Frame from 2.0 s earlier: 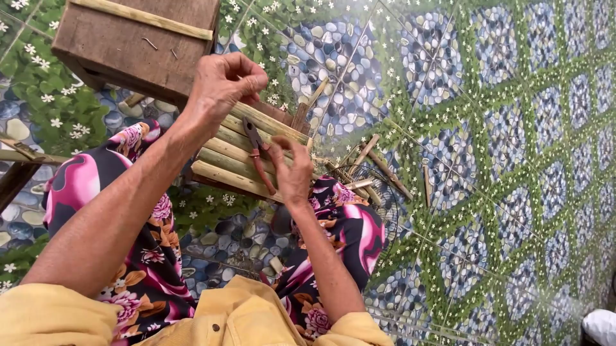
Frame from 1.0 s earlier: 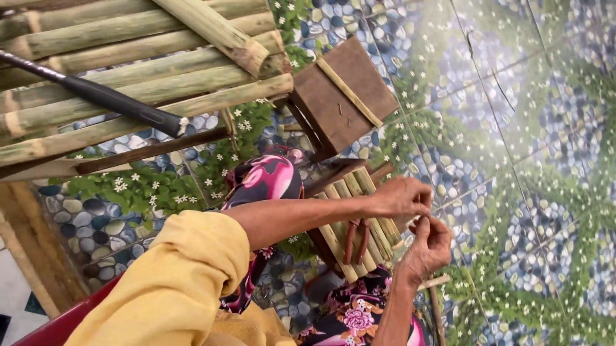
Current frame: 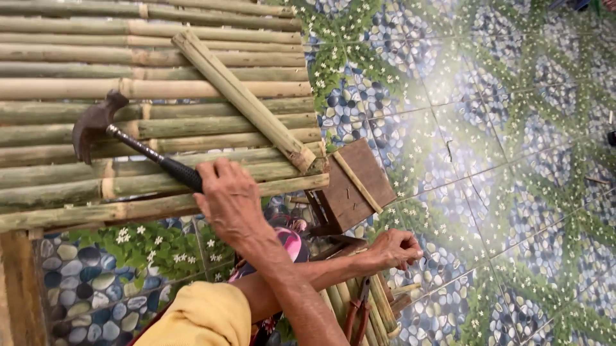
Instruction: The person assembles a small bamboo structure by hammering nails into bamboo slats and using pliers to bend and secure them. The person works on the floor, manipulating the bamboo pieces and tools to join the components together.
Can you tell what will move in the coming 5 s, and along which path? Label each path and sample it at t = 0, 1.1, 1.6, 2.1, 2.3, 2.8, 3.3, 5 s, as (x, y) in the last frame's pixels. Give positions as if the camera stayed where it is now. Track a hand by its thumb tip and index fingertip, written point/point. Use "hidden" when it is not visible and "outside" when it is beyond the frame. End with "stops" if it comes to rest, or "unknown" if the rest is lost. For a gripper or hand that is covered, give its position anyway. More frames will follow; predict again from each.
claw hammer with black grip: (144, 151) (438, 292) (453, 302) (475, 331) (490, 344) (488, 340) (440, 304) (437, 300)
small metal nail: (421, 256) (405, 230) (422, 260) (415, 284) (415, 289) (419, 305) (433, 314) hidden
left hand: (421, 255)/(417, 255) (405, 222)/(406, 224) (421, 259)/(421, 260) (418, 285)/(414, 284) (415, 286)/(414, 286) (419, 305)/(416, 302) (438, 318)/(430, 314) unknown
right hand: (200, 199)/(203, 172) (406, 313)/(407, 314) (427, 319)/(421, 325) outside outside outside (435, 322)/(434, 324) (430, 308)/(426, 308)

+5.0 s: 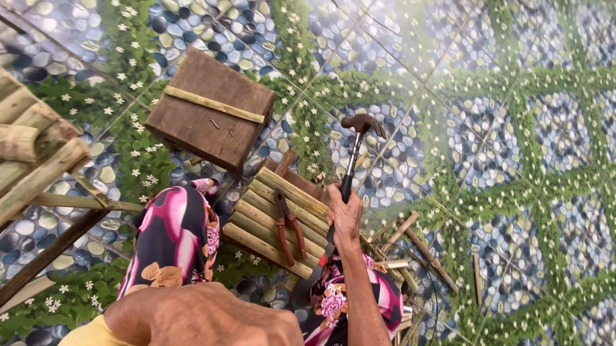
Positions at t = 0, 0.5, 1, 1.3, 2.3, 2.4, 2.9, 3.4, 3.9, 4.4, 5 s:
claw hammer with black grip: (350, 168) (344, 169) (347, 170) (348, 168) (344, 170) (343, 169) (340, 169) (337, 171) (339, 172) (333, 173) (330, 177)
right hand: (332, 185)/(333, 186) (327, 189)/(327, 189) (330, 185)/(330, 189) (331, 182)/(335, 191) (330, 186)/(332, 193) (331, 186)/(333, 193) (330, 186)/(332, 195) (328, 188)/(329, 197) (329, 189)/(328, 194) (322, 191)/(324, 196) (319, 194)/(322, 198)

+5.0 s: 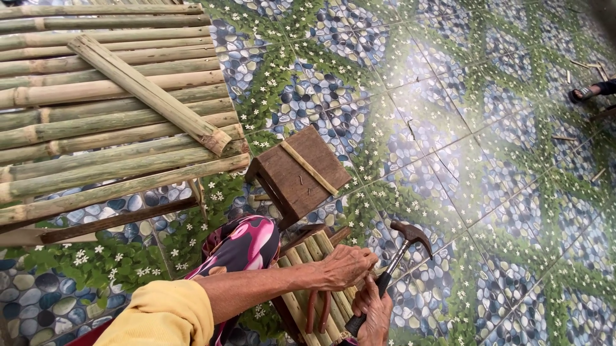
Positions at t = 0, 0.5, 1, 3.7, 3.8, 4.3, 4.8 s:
claw hammer with black grip: (393, 265) (395, 267) (390, 259) (304, 189) stops
small metal nail: (375, 263) (374, 267) (368, 265) hidden hidden (325, 187) (374, 257)
left hand: (368, 267)/(362, 266) (371, 273)/(363, 275) (357, 266)/(354, 271) (337, 204)/(338, 211) (333, 196)/(334, 197) (327, 193)/(329, 194) (368, 259)/(368, 260)
right hand: (367, 276)/(368, 281) (367, 276)/(369, 283) (360, 275)/(361, 277) (358, 252)/(360, 246) (355, 219)/(357, 211) (307, 190)/(309, 180) (376, 261)/(376, 260)

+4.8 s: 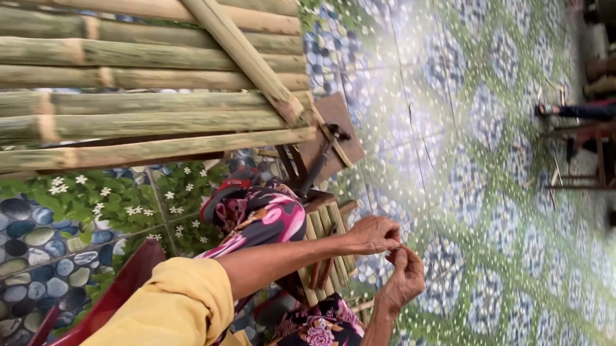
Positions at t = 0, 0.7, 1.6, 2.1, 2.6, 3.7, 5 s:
small metal nail: (400, 245) (391, 256) (387, 249) hidden hidden (380, 252) (378, 250)
left hand: (395, 246)/(392, 246) (384, 254)/(382, 251) (374, 255)/(375, 247) (375, 239)/(375, 240) (385, 237)/(381, 238) (374, 247)/(372, 250) (377, 249)/(367, 246)
right hand: (404, 250)/(402, 248) (388, 262)/(381, 258) (385, 254)/(374, 253) (324, 263)/(337, 215) (355, 253)/(358, 228) (381, 258)/(383, 256) (380, 255)/(382, 256)

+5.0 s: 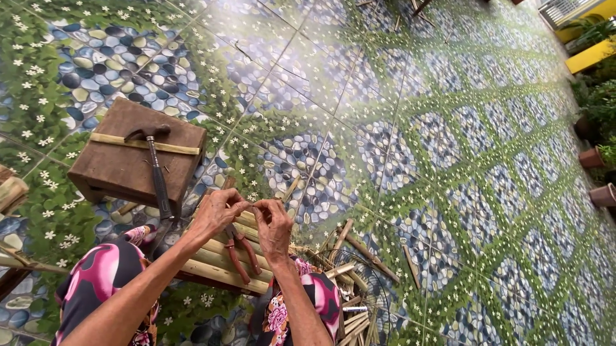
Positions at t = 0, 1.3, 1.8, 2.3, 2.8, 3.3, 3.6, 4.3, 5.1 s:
left hand: (250, 205)/(243, 209) (250, 203)/(246, 205) (248, 202)/(244, 204) (246, 202)/(244, 204) (248, 207)/(255, 196) (247, 207)/(253, 200) (247, 208)/(246, 206) (250, 206)/(245, 207) (246, 197)/(246, 200)

